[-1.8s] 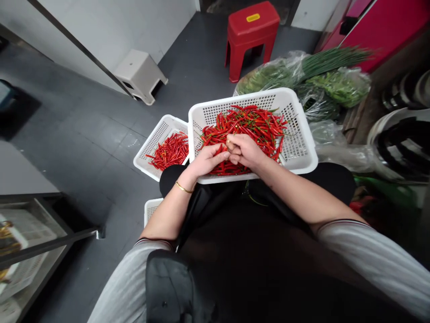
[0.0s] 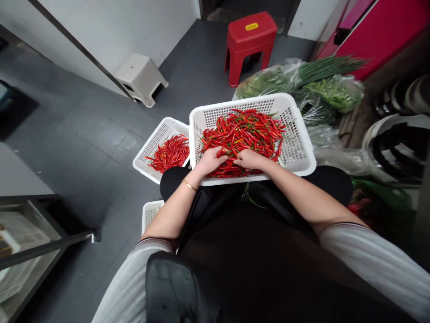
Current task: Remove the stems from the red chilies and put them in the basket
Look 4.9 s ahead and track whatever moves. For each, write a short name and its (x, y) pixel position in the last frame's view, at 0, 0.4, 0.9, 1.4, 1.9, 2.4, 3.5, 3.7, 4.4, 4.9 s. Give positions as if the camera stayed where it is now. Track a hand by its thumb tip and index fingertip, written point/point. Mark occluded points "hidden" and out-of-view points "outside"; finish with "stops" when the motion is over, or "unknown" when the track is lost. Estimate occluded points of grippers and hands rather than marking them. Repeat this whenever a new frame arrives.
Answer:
handful of red chilies: (222, 153) (221, 154) (213, 154) (211, 148) (204, 152) (210, 148) (223, 149) (238, 152) (231, 151) (216, 152)
left hand: (227, 158)/(227, 156) (233, 162)/(224, 163) (220, 161)/(214, 159) (225, 152)/(221, 152) (218, 149)/(214, 151) (224, 147)/(218, 149) (233, 152)/(228, 152) (239, 155)/(244, 153) (241, 162)/(234, 159) (227, 150)/(222, 152)
right hand: (232, 162)/(240, 166) (235, 152)/(238, 155) (238, 150)/(235, 145) (230, 146)/(230, 149) (227, 150)/(227, 148) (236, 150)/(238, 148) (244, 159)/(249, 159) (242, 155)/(250, 159) (238, 143)/(245, 157) (233, 155)/(235, 153)

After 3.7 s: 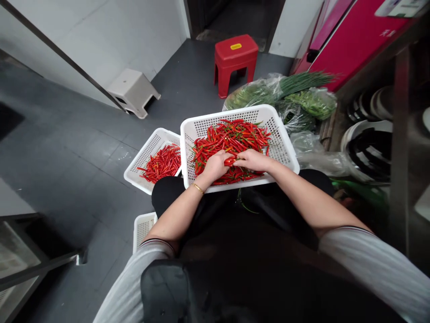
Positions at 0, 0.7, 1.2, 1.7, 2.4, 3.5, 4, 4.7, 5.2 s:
handful of red chilies: (229, 161) (221, 160) (208, 161) (213, 161) (195, 160) (202, 160) (206, 158) (213, 159) (216, 159)
left hand: (230, 163)/(234, 161) (231, 170)/(224, 168) (218, 159)/(214, 161) (218, 151)/(216, 153) (203, 151)/(203, 149) (215, 160)/(210, 156) (217, 161)/(213, 157) (225, 166)/(220, 162) (228, 165)/(222, 161)
right hand: (232, 164)/(241, 167) (227, 153)/(235, 165) (225, 163)/(227, 162) (219, 159)/(224, 165) (225, 163)/(232, 166) (221, 156)/(223, 156) (226, 175)/(231, 175) (225, 153)/(229, 158) (225, 159)/(226, 161)

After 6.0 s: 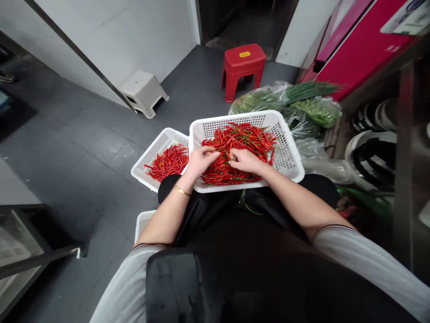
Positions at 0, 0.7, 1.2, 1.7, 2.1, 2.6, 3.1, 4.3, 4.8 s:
handful of red chilies: hidden (225, 157) (208, 161) (226, 157) (224, 162) (207, 162) (222, 161) (216, 159) (224, 160)
left hand: (215, 152)/(212, 150) (228, 153)/(225, 154) (210, 154)/(210, 155) (237, 162)/(232, 163) (230, 153)/(227, 159) (214, 157)/(213, 157) (228, 157)/(228, 158) (229, 161)/(228, 160) (238, 164)/(230, 167)
right hand: (231, 162)/(232, 161) (229, 162)/(232, 167) (227, 174)/(230, 163) (231, 154)/(233, 157) (228, 166)/(233, 172) (226, 172)/(230, 167) (228, 163)/(230, 169) (243, 161)/(248, 163) (232, 158)/(233, 161)

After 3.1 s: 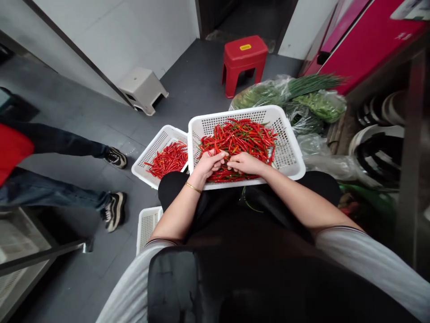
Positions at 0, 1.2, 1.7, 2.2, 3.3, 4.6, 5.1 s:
handful of red chilies: (220, 158) (214, 156) (223, 157) (225, 163) (218, 161) (209, 156) (217, 159)
left hand: (227, 154)/(227, 155) (228, 158)/(227, 157) (236, 161)/(229, 164) (237, 171)/(231, 171) (227, 151)/(224, 154) (219, 159)/(215, 160) (225, 159)/(220, 162)
right hand: (227, 160)/(229, 166) (242, 157)/(247, 160) (231, 155)/(232, 158) (227, 151)/(230, 158) (228, 161)/(231, 168) (214, 155)/(216, 156) (220, 167)/(227, 170)

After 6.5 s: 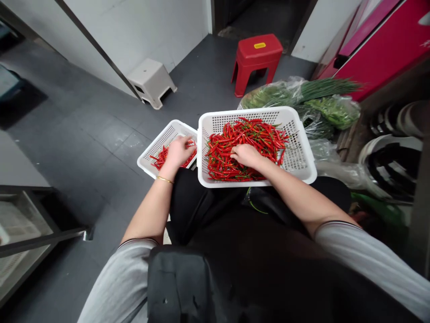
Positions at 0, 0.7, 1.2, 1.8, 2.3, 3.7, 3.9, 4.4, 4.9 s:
handful of red chilies: hidden (218, 152) (226, 152) (222, 152) (208, 154) (222, 159) (224, 157) (215, 159) (224, 156)
left hand: (197, 151)/(194, 142) (219, 144)/(218, 149) (232, 157)/(229, 154) (233, 149)/(227, 153) (218, 149)/(218, 148) (232, 159)/(226, 164) (235, 156)/(227, 160) (228, 158)/(222, 161) (236, 164)/(229, 163)
right hand: (229, 156)/(232, 157) (230, 148)/(232, 157) (231, 148)/(234, 152) (230, 152)/(231, 160) (236, 164)/(238, 164) (233, 169)/(237, 171) (232, 166)/(235, 166) (229, 162)/(234, 168) (231, 151)/(238, 163)

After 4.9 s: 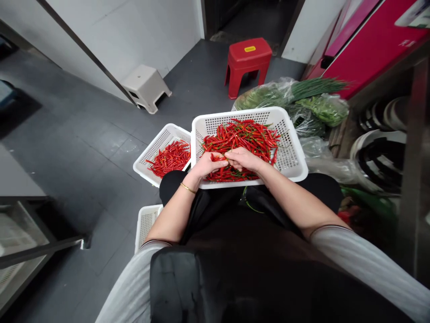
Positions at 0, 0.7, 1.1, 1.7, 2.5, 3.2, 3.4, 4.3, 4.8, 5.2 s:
handful of red chilies: (218, 158) (198, 156) (218, 157) (193, 155) (202, 157) (211, 161) (210, 149) (215, 164) (214, 162) (205, 159)
left hand: (230, 165)/(223, 165) (206, 150)/(202, 157) (228, 165)/(218, 165) (199, 149)/(200, 152) (214, 156)/(209, 158) (219, 153)/(217, 157) (221, 153)/(218, 151) (223, 155)/(220, 158) (220, 150)/(215, 156) (210, 155)/(211, 151)
right hand: (224, 153)/(231, 163) (226, 169)/(231, 170) (220, 153)/(225, 160) (218, 167)/(220, 163) (220, 170)/(222, 169) (219, 162)/(223, 170) (224, 172)/(229, 173) (221, 156)/(224, 164) (219, 171)/(225, 175) (217, 166)/(221, 167)

